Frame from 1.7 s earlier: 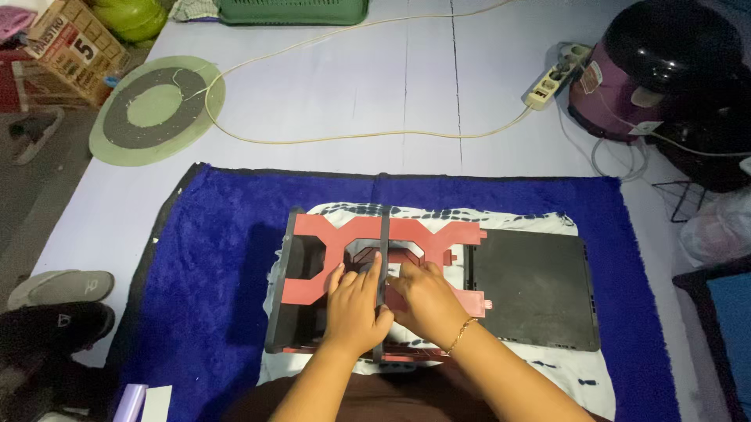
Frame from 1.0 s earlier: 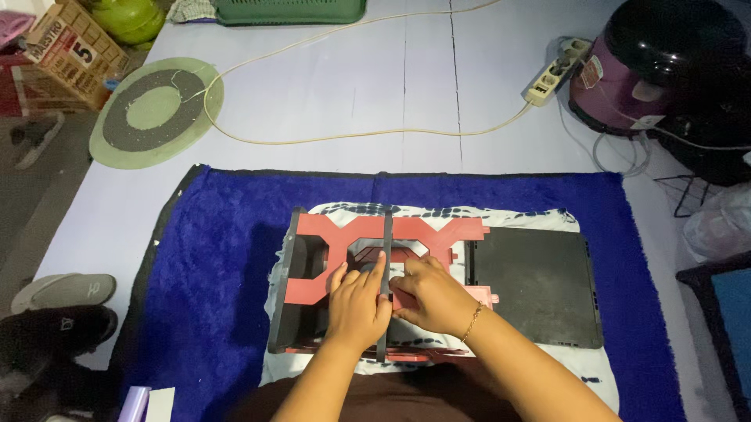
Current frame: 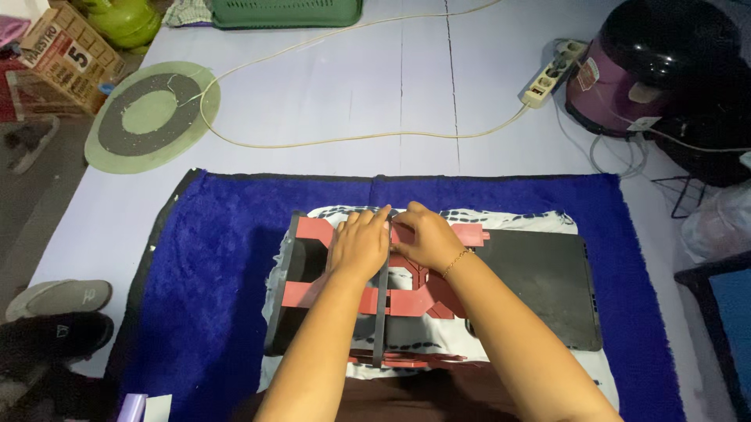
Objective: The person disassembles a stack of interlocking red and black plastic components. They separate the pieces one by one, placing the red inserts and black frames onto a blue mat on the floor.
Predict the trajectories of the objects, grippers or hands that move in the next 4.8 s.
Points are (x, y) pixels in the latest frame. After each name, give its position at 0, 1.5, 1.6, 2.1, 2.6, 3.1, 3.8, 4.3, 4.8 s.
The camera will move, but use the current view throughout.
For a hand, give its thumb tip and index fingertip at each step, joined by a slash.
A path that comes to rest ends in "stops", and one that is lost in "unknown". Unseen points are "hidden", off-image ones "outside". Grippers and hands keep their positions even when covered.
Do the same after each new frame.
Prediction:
red X-shaped plastic insert: (440, 279) (441, 265) (442, 265) (499, 258) (547, 279) (541, 284) stops
red X-shaped plastic insert: (422, 361) (422, 361) (422, 361) (422, 361) (422, 361) (422, 361) (432, 337) (458, 337) (461, 316)
red X-shaped plastic insert: (420, 278) (420, 278) (420, 278) (420, 278) (420, 278) (420, 278) (414, 287) (428, 330) (442, 372)
black square plastic panel: (383, 287) (380, 287) (379, 286) (380, 286) (381, 285) (378, 283) (379, 270) (394, 307) (402, 301)
red X-shaped plastic insert: (326, 258) (326, 260) (324, 260) (325, 259) (325, 258) (327, 259) (333, 232) (341, 223) (356, 237)
black plastic rack panel with red supports: (291, 287) (289, 286) (288, 286) (288, 286) (288, 285) (285, 285) (289, 266) (281, 286) (302, 293)
left hand: (385, 226)/(386, 207) (380, 225)/(380, 207) (380, 225)/(380, 207) (380, 225)/(380, 207) (380, 225)/(380, 206) (376, 319)/(369, 311) (343, 337)/(337, 330) (365, 308)/(357, 268) (388, 290)/(370, 240)
right hand: (393, 249)/(395, 219) (390, 331)/(385, 287) (386, 326)/(383, 288) (445, 296)/(444, 281) (509, 316)/(501, 295) (453, 322)/(451, 308) (424, 342)/(412, 327) (443, 290)/(428, 270) (424, 286)/(424, 253)

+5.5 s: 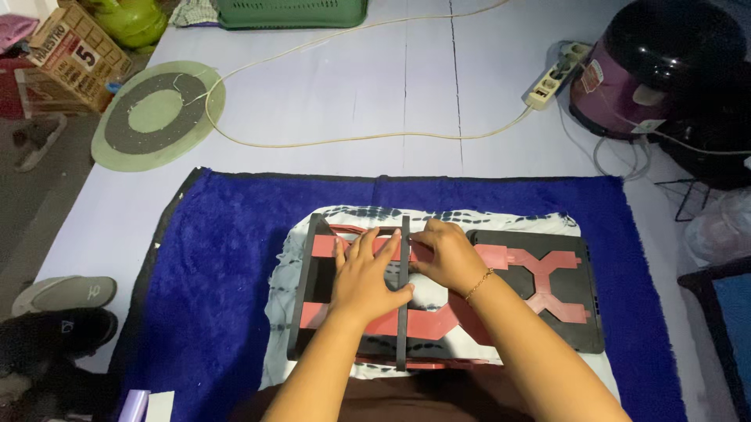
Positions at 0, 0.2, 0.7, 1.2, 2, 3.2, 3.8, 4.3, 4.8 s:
red X-shaped plastic insert: (458, 299) (458, 301) (460, 272) (465, 282) (548, 276) stops
red X-shaped plastic insert: (446, 363) (446, 363) (446, 363) (446, 363) (446, 363) (455, 353) (485, 374) (472, 334) (473, 338)
black square plastic panel: (404, 291) (404, 291) (403, 290) (403, 289) (403, 290) (399, 281) (415, 330) (409, 301) (414, 305)
left hand: (412, 291)/(397, 231) (411, 288)/(396, 230) (410, 288)/(394, 227) (411, 288)/(396, 229) (409, 286)/(395, 228) (351, 350)/(346, 350) (376, 340)/(341, 321) (390, 300)/(384, 254) (406, 300)/(410, 258)
right hand: (412, 268)/(412, 239) (416, 268)/(413, 239) (423, 323)/(422, 285) (419, 343)/(409, 307) (510, 309)/(502, 290) (438, 358)/(430, 351) (455, 328)/(448, 306) (434, 307)/(427, 266) (424, 301)/(422, 267)

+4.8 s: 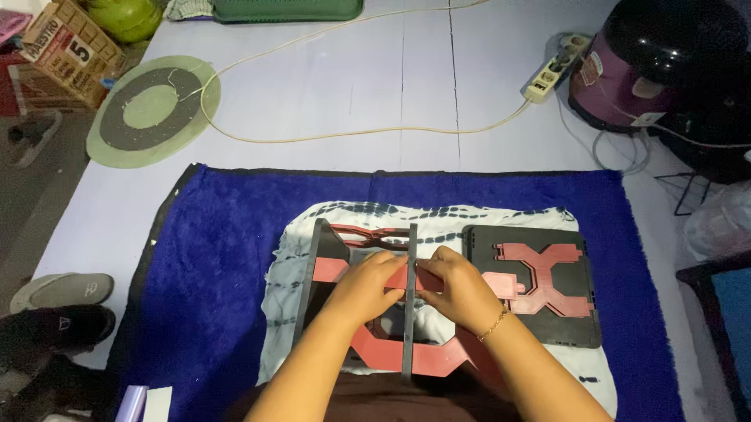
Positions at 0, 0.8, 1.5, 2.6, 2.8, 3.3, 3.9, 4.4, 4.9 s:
red X-shaped plastic insert: (467, 332) (468, 308) (470, 311) (534, 274) stops
black square plastic panel: (410, 300) (408, 301) (412, 301) (411, 297) (409, 296) (410, 294) (424, 289) (425, 286) (421, 293)
left hand: (402, 296)/(406, 253) (397, 294)/(404, 255) (400, 293)/(407, 254) (401, 290)/(398, 257) (401, 296)/(399, 256) (394, 386)/(396, 342) (420, 367)/(414, 330) (424, 363)/(418, 326) (412, 289)/(409, 252)
right hand: (420, 297)/(418, 263) (418, 354)/(421, 307) (424, 380)/(417, 344) (455, 300)/(454, 269) (405, 309)/(409, 259) (406, 368)/(396, 316) (426, 372)/(413, 318) (429, 377)/(418, 314) (410, 315)/(410, 244)

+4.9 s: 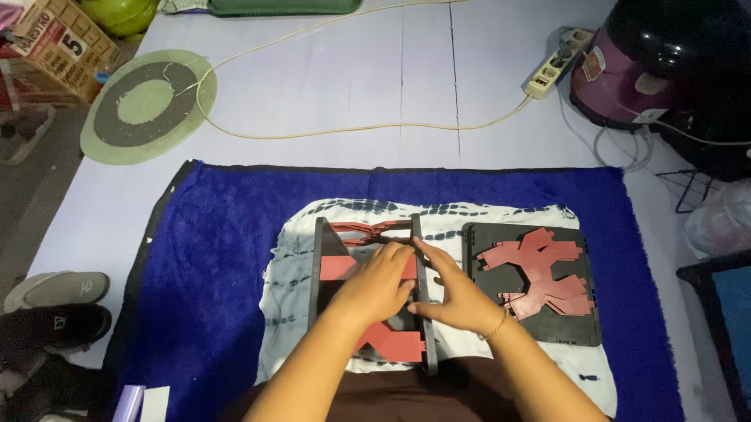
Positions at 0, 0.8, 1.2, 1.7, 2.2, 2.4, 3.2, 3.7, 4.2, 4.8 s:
black square plastic panel: (422, 291) (427, 298) (433, 300) (443, 254) (442, 271) (440, 269) (439, 267) (440, 268) (439, 270) (444, 299)
black plastic rack panel with red supports: (320, 287) (317, 291) (327, 296) (343, 255) (340, 274) (338, 271) (339, 271) (339, 270) (334, 267) (334, 283)
left hand: (413, 287)/(411, 249) (401, 286)/(394, 246) (331, 244)/(316, 233) (346, 306)/(333, 305) (355, 359)/(335, 325) (362, 338)/(326, 304) (435, 325)/(430, 293) (437, 322)/(432, 291) (424, 265)/(420, 232) (434, 272)/(430, 236)
right hand: (411, 312)/(412, 241) (415, 308)/(416, 242) (417, 261)/(435, 234) (440, 311)/(461, 256) (441, 350)/(457, 294) (436, 349)/(458, 295) (436, 349)/(440, 273) (448, 343)/(439, 272) (440, 332)/(455, 260) (439, 287)/(432, 219)

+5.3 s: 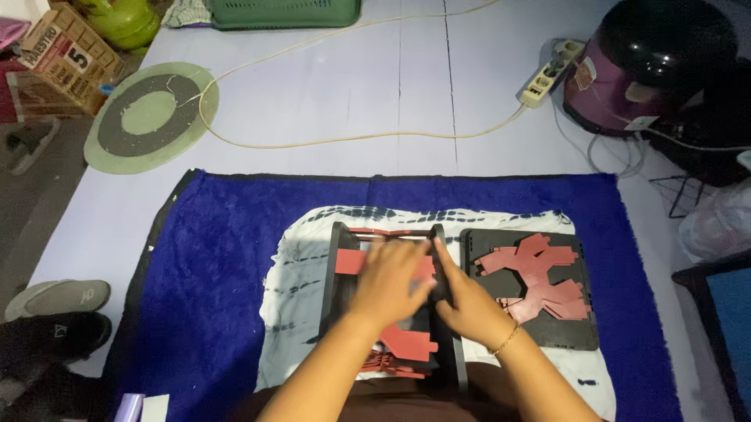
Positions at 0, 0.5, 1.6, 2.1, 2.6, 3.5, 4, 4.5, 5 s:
black square plastic panel: (448, 307) (454, 282) (447, 287) (451, 286) (456, 292) (460, 306) (456, 314) (464, 313) (499, 295)
red X-shaped plastic insert: (385, 233) (404, 204) (395, 255) (398, 256) (394, 256) (399, 276) (397, 283) (400, 284) (381, 276)
black plastic rack panel with red supports: (332, 291) (349, 276) (347, 284) (349, 285) (344, 285) (353, 289) (345, 289) (348, 285) (329, 288)
left hand: (432, 283)/(424, 241) (354, 256)/(341, 248) (437, 329)/(433, 282) (443, 327)/(445, 291) (444, 328)/(451, 291) (445, 254)/(441, 222) (439, 264)/(434, 235) (442, 267)/(440, 236) (422, 255)/(416, 214)
right hand: (440, 305)/(439, 236) (451, 281)/(490, 231) (434, 345)/(460, 283) (444, 335)/(459, 281) (459, 339)/(462, 281) (443, 272)/(460, 227) (448, 283)/(452, 237) (454, 288)/(455, 240) (521, 271)/(542, 226)

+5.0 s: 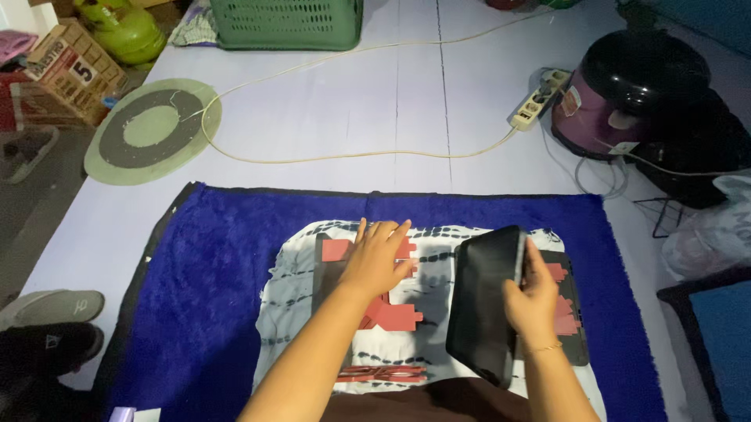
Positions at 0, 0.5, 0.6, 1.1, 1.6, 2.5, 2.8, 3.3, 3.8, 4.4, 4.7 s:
black square plastic panel: (487, 305) (550, 305) (536, 302) (557, 299) (534, 316) (523, 319) stops
red X-shaped plastic insert: (373, 285) (386, 277) (386, 277) (396, 279) (396, 278) (401, 274) (406, 275) (423, 283) (526, 294) stops
black plastic rack panel with red supports: (323, 295) (338, 305) (340, 306) (349, 306) (348, 305) (356, 305) (357, 305) (339, 303) stops
left hand: (413, 264)/(408, 225) (349, 285)/(315, 240) (344, 293)/(308, 252) (355, 286)/(344, 275) (345, 280)/(349, 293) (355, 278)/(361, 279) (358, 278)/(366, 285) (329, 277)/(336, 283) (334, 276)/(341, 284) stops
right hand: (508, 281)/(528, 239) (547, 273)/(568, 229) (543, 275)/(564, 226) (539, 280)/(538, 237) (472, 290)/(474, 255) (367, 331)/(358, 297) (367, 333)/(362, 299) (390, 337)/(381, 307) (483, 318)/(479, 300) (425, 327)/(429, 309) (383, 375)/(372, 362)

